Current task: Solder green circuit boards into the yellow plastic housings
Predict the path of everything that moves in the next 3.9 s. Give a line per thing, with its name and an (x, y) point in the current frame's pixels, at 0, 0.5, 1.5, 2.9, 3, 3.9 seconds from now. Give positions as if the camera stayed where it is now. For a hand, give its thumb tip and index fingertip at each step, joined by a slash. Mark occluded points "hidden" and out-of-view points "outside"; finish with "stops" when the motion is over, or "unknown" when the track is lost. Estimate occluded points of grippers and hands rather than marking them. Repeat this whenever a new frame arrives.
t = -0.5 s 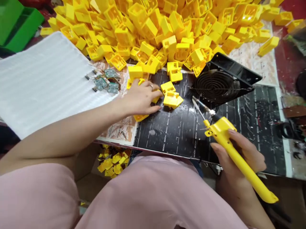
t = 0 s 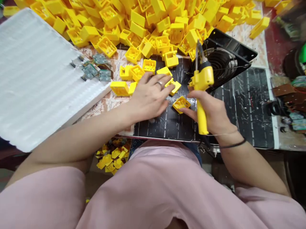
yellow soldering iron: (203, 86) (204, 113) (199, 113) (181, 85) (184, 80) (189, 94)
yellow plastic housing: (181, 104) (191, 124) (185, 125) (175, 129) stops
yellow plastic housing: (174, 87) (172, 101) (163, 126) (157, 126) stops
yellow plastic housing: hidden (138, 113) (138, 113) (159, 109) stops
yellow plastic housing: (164, 73) (161, 79) (161, 79) (174, 106) (173, 104) (178, 107)
yellow plastic housing: hidden hidden (133, 96) (136, 95) (136, 95) (135, 119)
left hand: (161, 97)/(167, 89) (170, 106)/(177, 95) (154, 125)/(162, 131) (155, 103)/(156, 97) (145, 97)/(144, 93) (136, 111)/(146, 113)
right hand: (184, 110)/(187, 100) (184, 133)/(190, 121) (184, 132)/(184, 121) (171, 103)/(172, 93) (174, 102)/(174, 94) (176, 114)/(176, 103)

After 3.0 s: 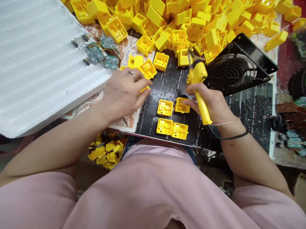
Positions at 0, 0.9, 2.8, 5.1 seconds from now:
yellow soldering iron: (198, 83) (200, 97) (216, 116) (238, 125)
yellow plastic housing: (182, 106) (186, 109) (187, 113) (187, 113)
yellow plastic housing: (145, 90) (140, 116) (153, 121) (153, 121)
left hand: (153, 93)/(152, 89) (140, 107)/(150, 110) (112, 48)/(108, 49) (143, 99)/(141, 104)
right hand: (183, 103)/(184, 95) (182, 116)/(184, 104) (193, 124)/(192, 116) (231, 134)/(258, 113)

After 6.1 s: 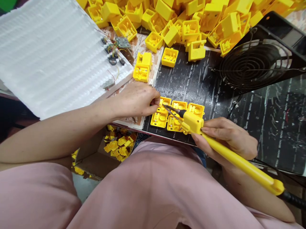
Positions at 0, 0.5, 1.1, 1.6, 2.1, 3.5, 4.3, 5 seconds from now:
yellow soldering iron: (203, 132) (195, 129) (201, 127) (206, 128) (210, 127) (203, 128) (216, 126) (220, 130)
green circuit board with wires: (108, 84) (108, 84) (108, 84) (108, 84) (108, 84) (108, 84) (110, 81) (135, 111)
left hand: (153, 104)/(150, 106) (154, 99)/(153, 99) (153, 98)/(153, 100) (155, 98)/(154, 99) (155, 98)/(153, 100) (153, 103)/(150, 106) (117, 85)/(113, 83) (138, 116)/(150, 108)
right hand: (191, 133)/(202, 137) (181, 126)/(194, 130) (187, 128)/(197, 133) (191, 128)/(202, 132) (197, 127)/(210, 113) (195, 130)/(202, 134) (205, 126)/(221, 113) (212, 128)/(227, 118)

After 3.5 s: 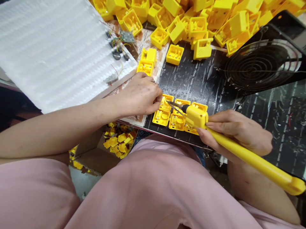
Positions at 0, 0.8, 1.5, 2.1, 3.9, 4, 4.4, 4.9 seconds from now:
yellow soldering iron: (208, 127) (221, 126) (224, 131) hidden (207, 150) (207, 149) (207, 148) (201, 144)
green circuit board with wires: (112, 78) (115, 76) (139, 108) hidden hidden hidden hidden hidden
left hand: (157, 100)/(153, 104) (121, 80)/(117, 79) (141, 113)/(153, 105) (151, 116)/(151, 118) (154, 115)/(152, 117) (154, 115)/(153, 117) (154, 116)/(153, 118) (154, 112)/(152, 112)
right hand: (199, 129)/(206, 134) (209, 126)/(228, 113) (216, 128)/(233, 119) unknown

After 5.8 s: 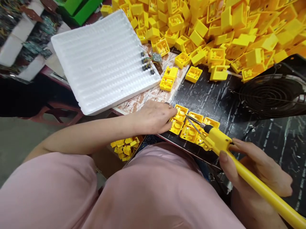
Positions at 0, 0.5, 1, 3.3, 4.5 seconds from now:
yellow soldering iron: (227, 149) (231, 150) (263, 146) hidden (242, 156)
green circuit board with wires: (156, 57) (157, 61) (191, 109) hidden hidden
left hand: (167, 121)/(166, 119) (168, 68)/(167, 62) (197, 99)/(196, 99) (186, 112)/(184, 111) (191, 114)/(184, 117)
right hand: (216, 151)/(238, 143) (220, 152)/(235, 142) (221, 149)/(230, 145) unknown

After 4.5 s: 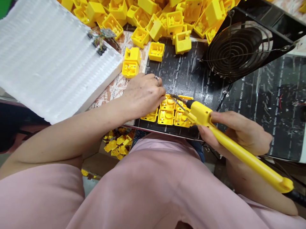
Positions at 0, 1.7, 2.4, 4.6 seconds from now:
yellow soldering iron: (210, 125) hidden (196, 103) (246, 134)
yellow plastic housing: (182, 120) (182, 120) (174, 119) (176, 118)
yellow plastic housing: (168, 102) (168, 101) (156, 101) (156, 101)
yellow plastic housing: (185, 102) (185, 102) (176, 104) (178, 103)
left hand: (163, 97)/(159, 102) (158, 102)/(156, 103) (153, 81)/(157, 78) (148, 112)/(148, 114)

